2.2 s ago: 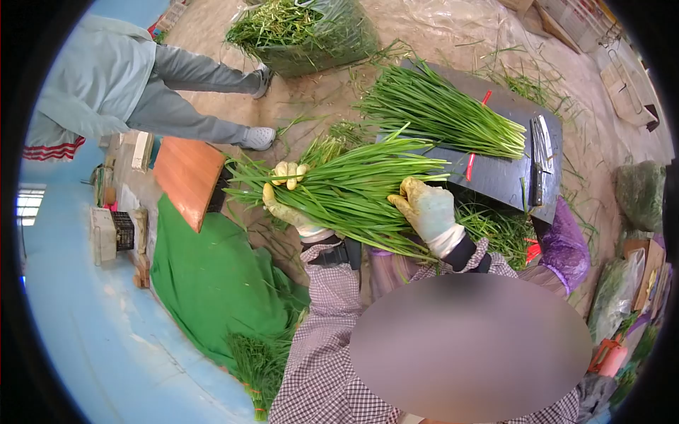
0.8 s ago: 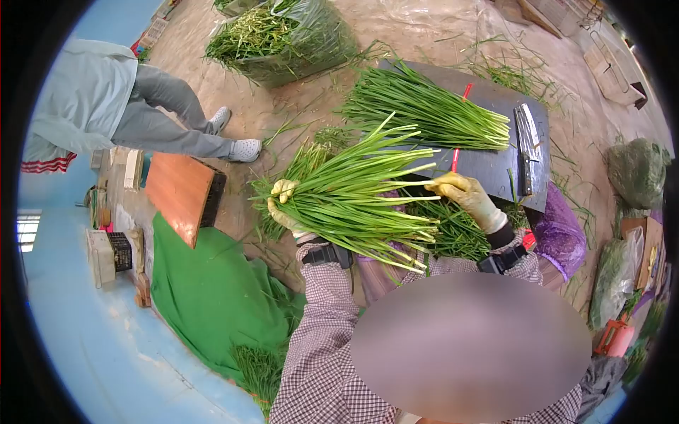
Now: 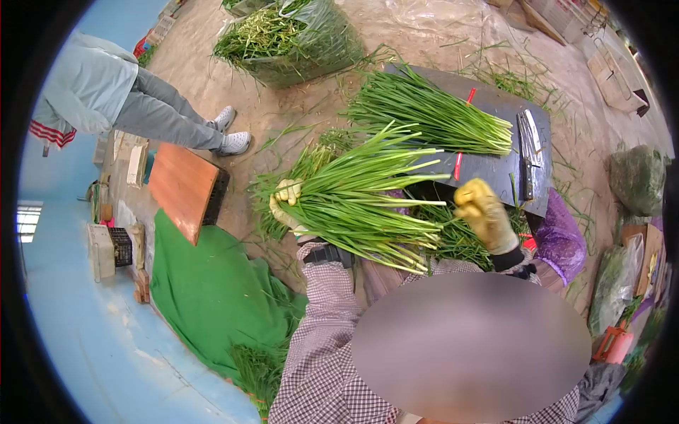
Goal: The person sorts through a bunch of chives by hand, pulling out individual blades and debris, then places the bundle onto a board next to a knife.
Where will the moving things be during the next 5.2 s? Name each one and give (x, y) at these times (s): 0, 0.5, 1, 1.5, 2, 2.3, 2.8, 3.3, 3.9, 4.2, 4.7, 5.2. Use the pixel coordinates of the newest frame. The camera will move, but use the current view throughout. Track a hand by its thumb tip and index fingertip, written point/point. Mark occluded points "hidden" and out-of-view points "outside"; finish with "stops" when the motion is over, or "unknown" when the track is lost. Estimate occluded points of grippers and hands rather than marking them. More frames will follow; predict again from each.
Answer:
right hand: (476, 189)/(468, 195) (395, 192)/(398, 185) (509, 188)/(509, 187) (432, 185)/(425, 172) (500, 166)/(489, 181) (465, 218)/(470, 205) (440, 204)/(436, 211) (418, 235)/(417, 207) (480, 231)/(482, 231) (454, 216)/(451, 208) (470, 231)/(473, 231) (474, 240)/(481, 236)

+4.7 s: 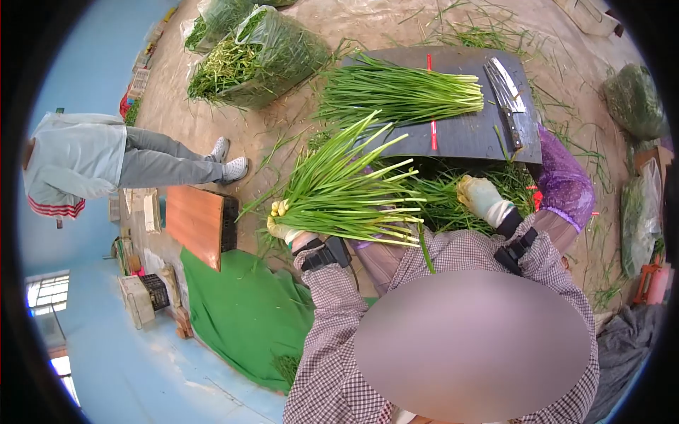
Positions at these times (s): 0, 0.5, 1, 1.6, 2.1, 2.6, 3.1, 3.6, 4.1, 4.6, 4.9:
right hand: (460, 196)/(464, 196) (473, 205)/(480, 199) (385, 191)/(376, 183) (479, 198)/(485, 181) (361, 178)/(366, 178) (533, 181)/(512, 161) (376, 177)/(377, 167) (424, 163)/(410, 169) (425, 161)/(419, 170) (424, 159)/(408, 166) (452, 146)/(448, 146)

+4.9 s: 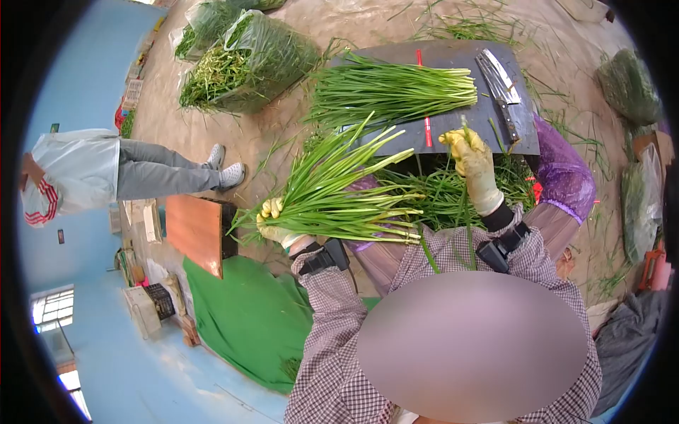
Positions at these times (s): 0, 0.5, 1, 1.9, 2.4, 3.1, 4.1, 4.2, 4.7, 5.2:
left hand: (260, 213)/(266, 214) (254, 214)/(263, 215) (257, 213)/(266, 213) (272, 212)/(275, 215) stops
right hand: (445, 143)/(442, 143) (367, 162)/(366, 160) (440, 141)/(433, 139) (407, 187)/(401, 184) (390, 193)/(382, 191) (520, 156)/(513, 153) (465, 162)/(457, 170) (428, 190)/(423, 181) (411, 187)/(416, 188) (433, 194)/(427, 189)

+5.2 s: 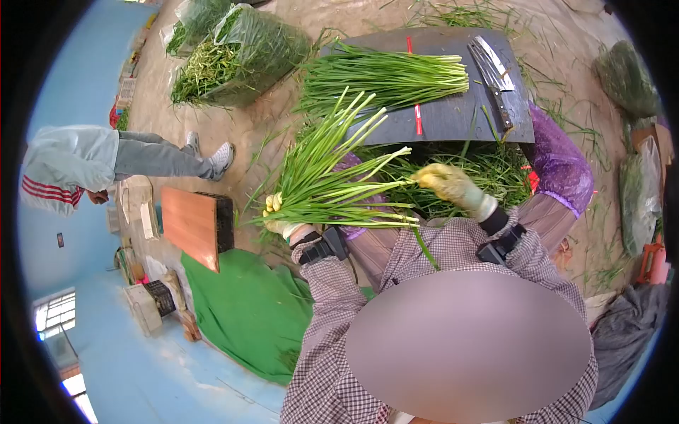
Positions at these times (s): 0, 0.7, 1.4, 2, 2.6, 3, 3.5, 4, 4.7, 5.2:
left hand: (263, 207)/(269, 209) (268, 209)/(273, 210) (267, 211)/(272, 210) (263, 215)/(269, 211) (250, 216)/(258, 213) (249, 214)/(256, 215) (249, 212)/(257, 212) (245, 217)/(254, 216) (250, 216)/(258, 218) (243, 216)/(252, 213)
right hand: (423, 183)/(417, 178) (405, 165)/(394, 165) (452, 163)/(445, 159) (475, 168)/(477, 169) (411, 207)/(412, 201) (421, 198)/(411, 189) (409, 199)/(413, 196) (431, 200)/(434, 191) (475, 184)/(477, 181) (449, 196)/(453, 196)

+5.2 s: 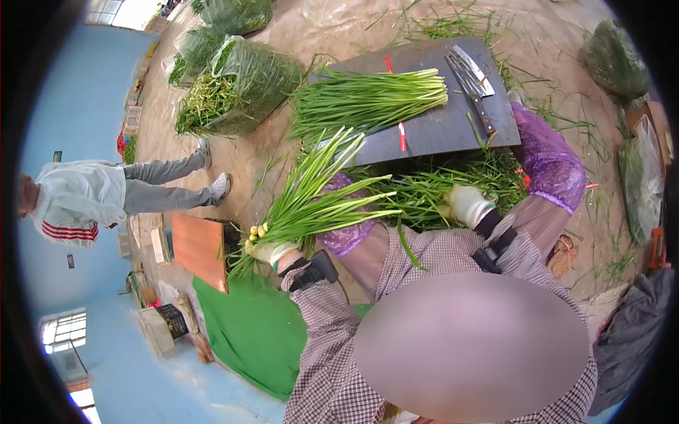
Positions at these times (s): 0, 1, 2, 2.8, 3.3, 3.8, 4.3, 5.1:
bunch of green chives: (303, 201) (287, 203) (249, 198) (254, 198) (261, 201) (263, 196) (257, 198) (281, 218)
left hand: (244, 239)/(251, 236) (211, 221)/(220, 224) (149, 224)/(169, 230) (156, 194)/(176, 205) (157, 190)/(178, 194) (166, 195)/(183, 204) (162, 207)/(174, 214) (206, 237)/(218, 240)
right hand: (435, 208)/(440, 208) (433, 201)/(430, 184) (435, 201)/(421, 199) (319, 176)/(318, 168) (311, 155)/(304, 147) (542, 120)/(518, 132) (403, 213)/(399, 204) (355, 214)/(358, 208)

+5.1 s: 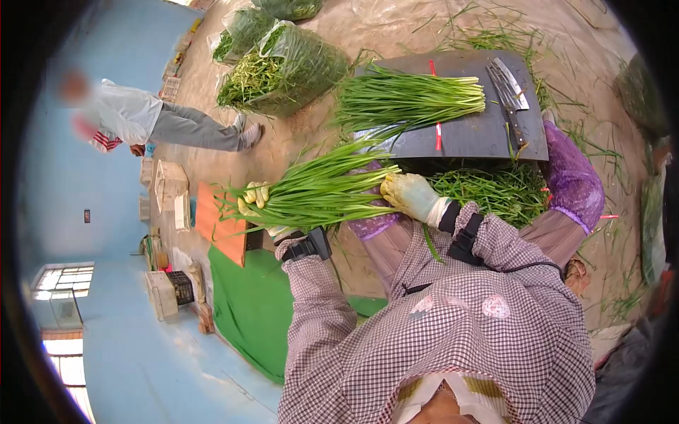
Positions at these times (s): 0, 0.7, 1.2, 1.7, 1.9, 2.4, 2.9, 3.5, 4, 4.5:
left hand: (239, 197)/(250, 201) (247, 199)/(255, 204) (241, 197)/(250, 200) (247, 202)/(255, 205) (248, 201)/(256, 205) (246, 201)/(255, 203) (249, 200)/(258, 203) (251, 201)/(257, 204) (251, 201)/(258, 206) (257, 204)/(264, 207)
right hand: (386, 199)/(389, 194) (392, 189)/(388, 182) (369, 200)/(370, 196) (437, 181)/(435, 180) (422, 191)/(420, 188) (370, 193)/(371, 188) (395, 198)/(395, 189) (382, 210)/(384, 204) (364, 194)/(359, 190) (411, 189)/(409, 186)

